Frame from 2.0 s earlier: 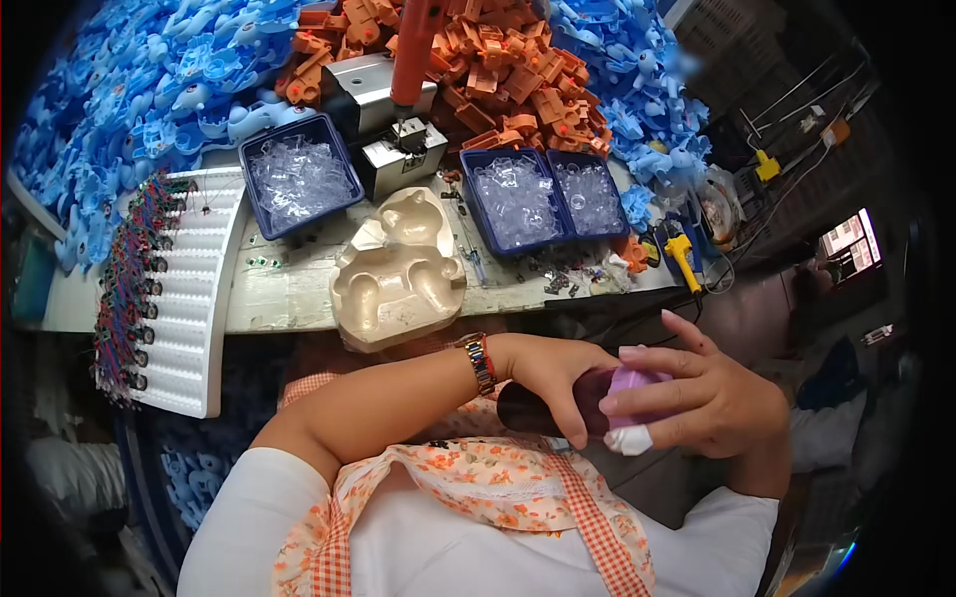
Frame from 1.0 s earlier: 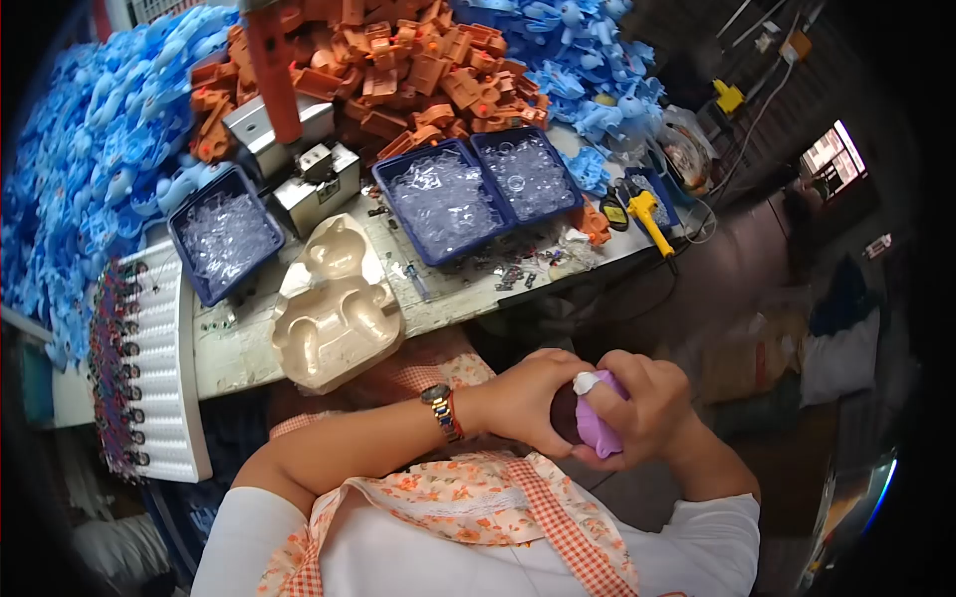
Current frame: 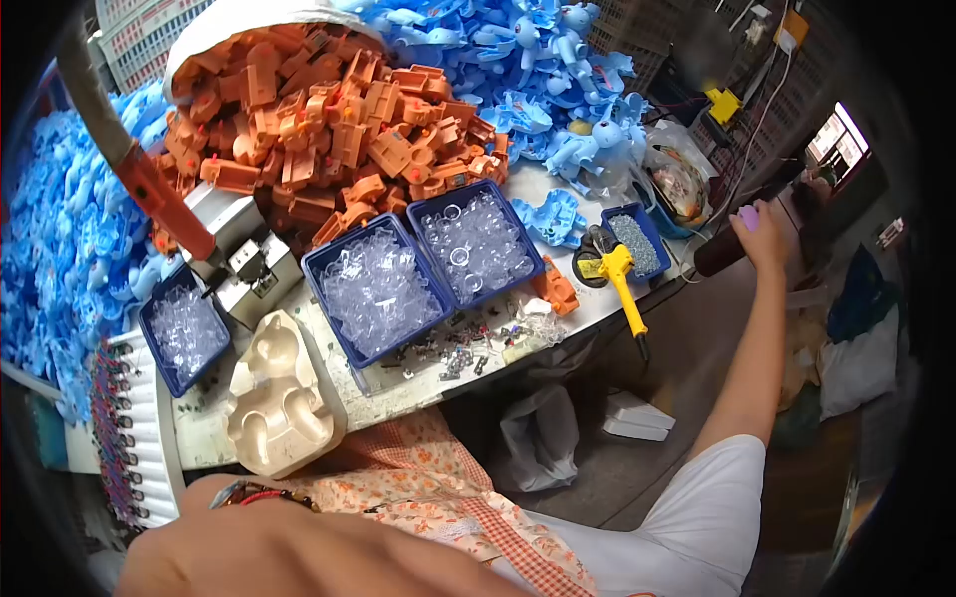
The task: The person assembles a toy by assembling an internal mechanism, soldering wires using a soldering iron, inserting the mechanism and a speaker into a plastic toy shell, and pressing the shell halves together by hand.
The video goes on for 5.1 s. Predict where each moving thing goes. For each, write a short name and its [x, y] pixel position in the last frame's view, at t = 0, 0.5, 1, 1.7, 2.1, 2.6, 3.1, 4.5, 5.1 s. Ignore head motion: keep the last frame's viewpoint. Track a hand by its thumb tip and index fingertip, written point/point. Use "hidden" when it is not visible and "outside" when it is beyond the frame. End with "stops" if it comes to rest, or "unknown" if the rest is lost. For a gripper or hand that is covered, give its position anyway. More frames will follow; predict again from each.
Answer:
dark bottle with purple lid: [724, 245] [696, 230] [689, 227] stops
blue plastic toy shell half: hidden hidden hidden [84, 264] [132, 353] [123, 372] [217, 400] [208, 393] [198, 410]
orange plastic toy mechanism: hidden hidden hidden hidden hidden hidden hidden [247, 324] [238, 426]
right hand: [735, 216]/[755, 201] [692, 216]/[713, 197] [758, 227]/[769, 208] [398, 393]/[382, 376] [229, 435]/[208, 415] [314, 414]/[301, 400] [275, 433]/[274, 368] [275, 341]/[252, 325] [266, 426]/[249, 418]

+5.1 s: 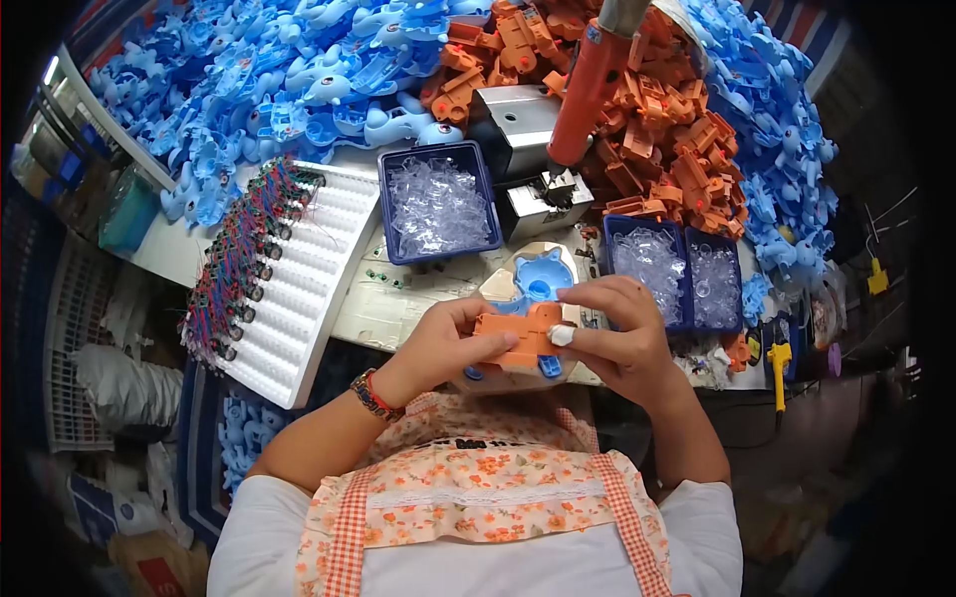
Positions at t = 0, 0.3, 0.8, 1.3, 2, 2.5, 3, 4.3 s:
orange plastic toy mechanism: [520, 336] [521, 344] [531, 320] [529, 305] [521, 334] [529, 354] [543, 353] [529, 342]
left hand: [510, 334]/[511, 326] [514, 343]/[511, 337] [520, 337]/[515, 312] [525, 292]/[543, 307] [518, 312]/[545, 322] [527, 337]/[554, 355] [542, 354]/[561, 347] [527, 376]/[516, 340]
right hand: [567, 351]/[565, 336] [561, 363]/[567, 354] [567, 323]/[570, 295] [579, 262]/[583, 242] [559, 325]/[564, 315] [568, 348]/[571, 336] [568, 356]/[584, 344] [569, 363]/[585, 297]

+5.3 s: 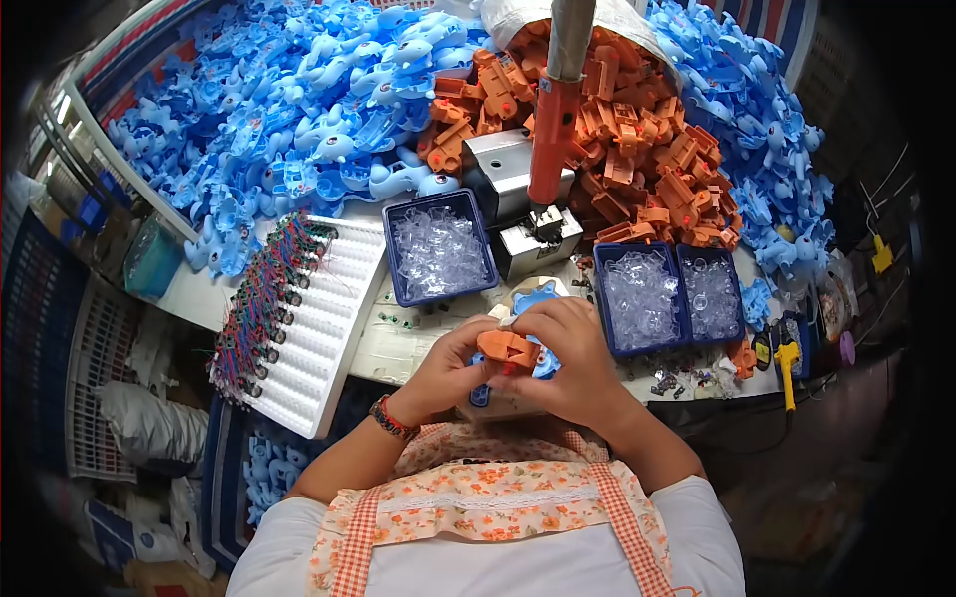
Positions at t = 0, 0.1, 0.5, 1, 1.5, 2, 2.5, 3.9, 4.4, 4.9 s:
orange plastic toy mechanism: [508, 349] [506, 352] [501, 331] [513, 361] [523, 353] [502, 332] [484, 318] [491, 332] [490, 353] [475, 333]
left hand: [502, 368]/[511, 334] [500, 366]/[508, 331] [503, 360]/[504, 331] [516, 375]/[511, 355] [526, 377]/[519, 351] [510, 359]/[500, 322] [482, 335]/[470, 305] [486, 348]/[487, 318] [485, 358]/[494, 328] [473, 352]/[481, 316]
right hand: [498, 379]/[515, 332] [493, 388]/[516, 332] [508, 358]/[530, 324] [541, 355]/[539, 345] [553, 366]/[552, 360] [513, 348]/[533, 360] [508, 335]/[515, 327] [511, 355]/[541, 322] [495, 376]/[495, 341] [468, 371]/[485, 302]

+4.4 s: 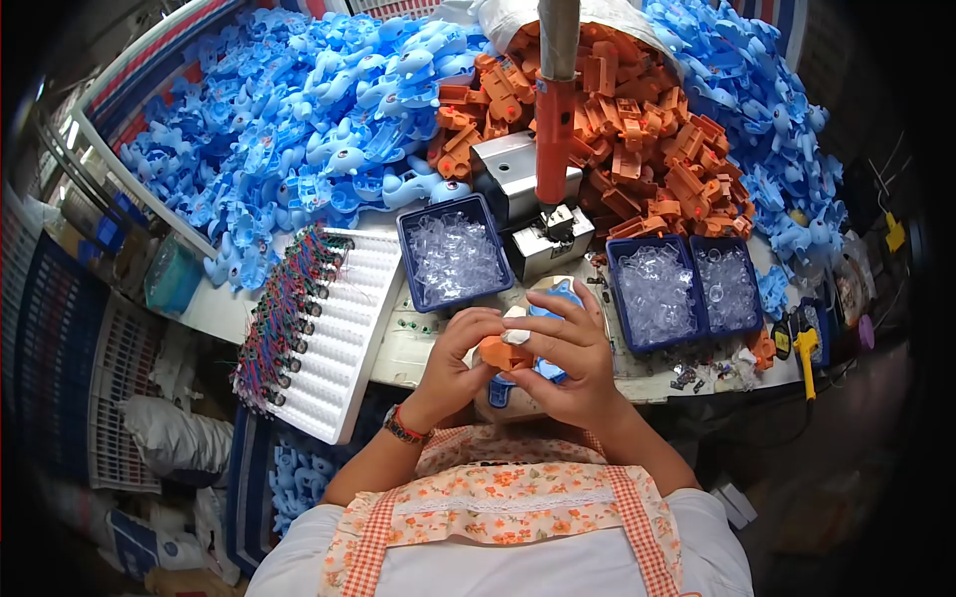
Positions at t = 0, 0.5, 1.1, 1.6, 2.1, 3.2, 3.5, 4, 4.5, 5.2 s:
orange plastic toy mechanism: [505, 354] [488, 334] [488, 337] [507, 338] [516, 343] [365, 257] [366, 260] [380, 270] [382, 292] [393, 293]
left hand: [501, 359]/[508, 329] [487, 353]/[495, 317] [494, 362]/[493, 323] [501, 359]/[498, 330] [500, 366]/[495, 333] [351, 270]/[375, 254] [352, 281]/[383, 260] [366, 293]/[377, 267] [387, 305]/[365, 298] [401, 307]/[376, 295]
right hand: [509, 376]/[507, 341] [483, 372]/[496, 303] [486, 366]/[499, 321] [506, 370]/[515, 309] [514, 363]/[530, 327] [533, 366]/[533, 360] [575, 349]/[560, 358] [638, 331]/[592, 344] [615, 402]/[571, 407] [556, 412]/[516, 419]

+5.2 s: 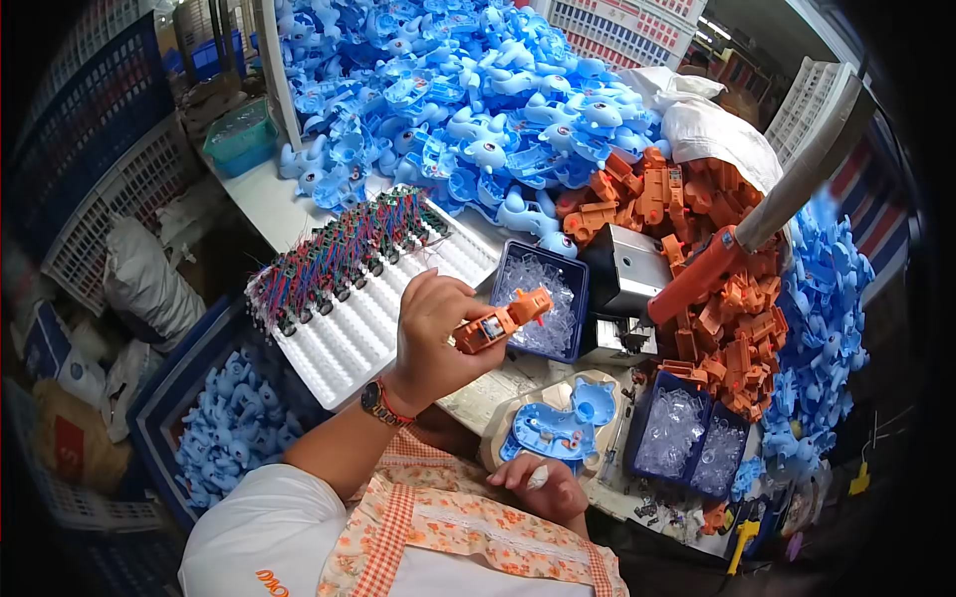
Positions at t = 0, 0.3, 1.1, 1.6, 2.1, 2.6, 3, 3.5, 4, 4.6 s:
orange plastic toy mechanism: [502, 321] [528, 341] [565, 422] [563, 432] [592, 406] [594, 416] [599, 412] [600, 405] [600, 398] [589, 406]
left hand: [497, 336]/[488, 315] [507, 361]/[513, 326] [556, 428]/[579, 395] [549, 436]/[565, 414] [575, 416]/[590, 387] [587, 403]/[585, 384] [585, 401]/[594, 379] [575, 415]/[582, 372] [583, 424]/[595, 390] [582, 422]/[579, 394]
right hand: [567, 493]/[531, 484] [568, 526]/[542, 497] [569, 439]/[590, 420] [561, 444]/[578, 426] [575, 425]/[599, 407] [578, 417]/[589, 399] [586, 411]/[592, 394] [597, 403]/[601, 389] [582, 407]/[605, 391] [611, 410]/[636, 404]

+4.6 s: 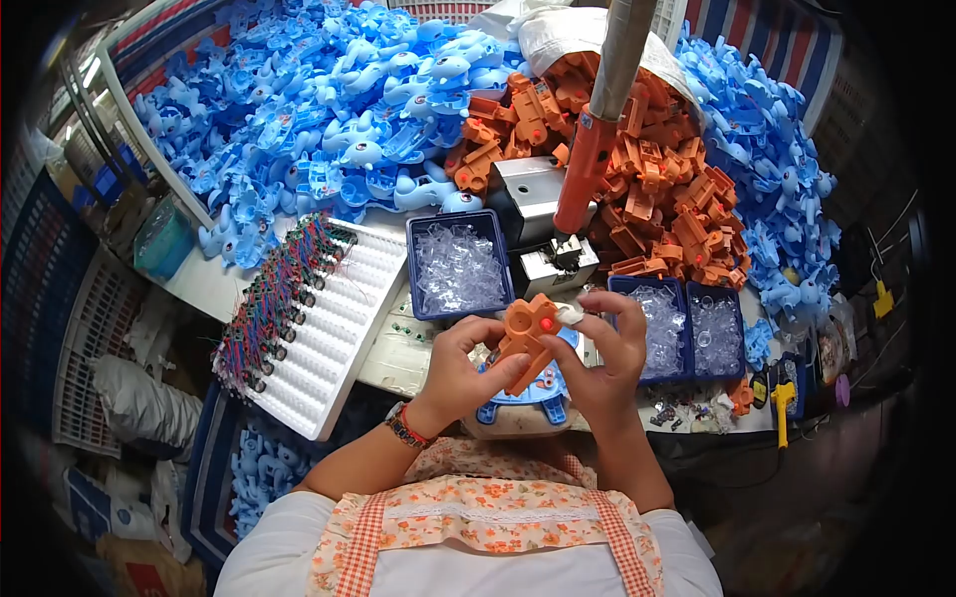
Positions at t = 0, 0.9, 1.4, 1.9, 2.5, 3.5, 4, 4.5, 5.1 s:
orange plastic toy mechanism: [526, 342] [528, 342] [523, 343] [532, 358] [541, 364] stops
left hand: [526, 360]/[515, 334] [518, 369]/[513, 342] [501, 357]/[504, 332] [517, 375]/[515, 355] [536, 384]/[540, 343] [471, 564]/[548, 493] outside/[801, 498] [469, 501]/[610, 358] [301, 193]/[501, 72]
right hand: [547, 338]/[567, 321] [559, 362]/[564, 354] [546, 360]/[552, 328] [590, 373]/[602, 339] [630, 395]/[633, 386] [572, 429]/[573, 418] [584, 435]/[589, 424] unknown

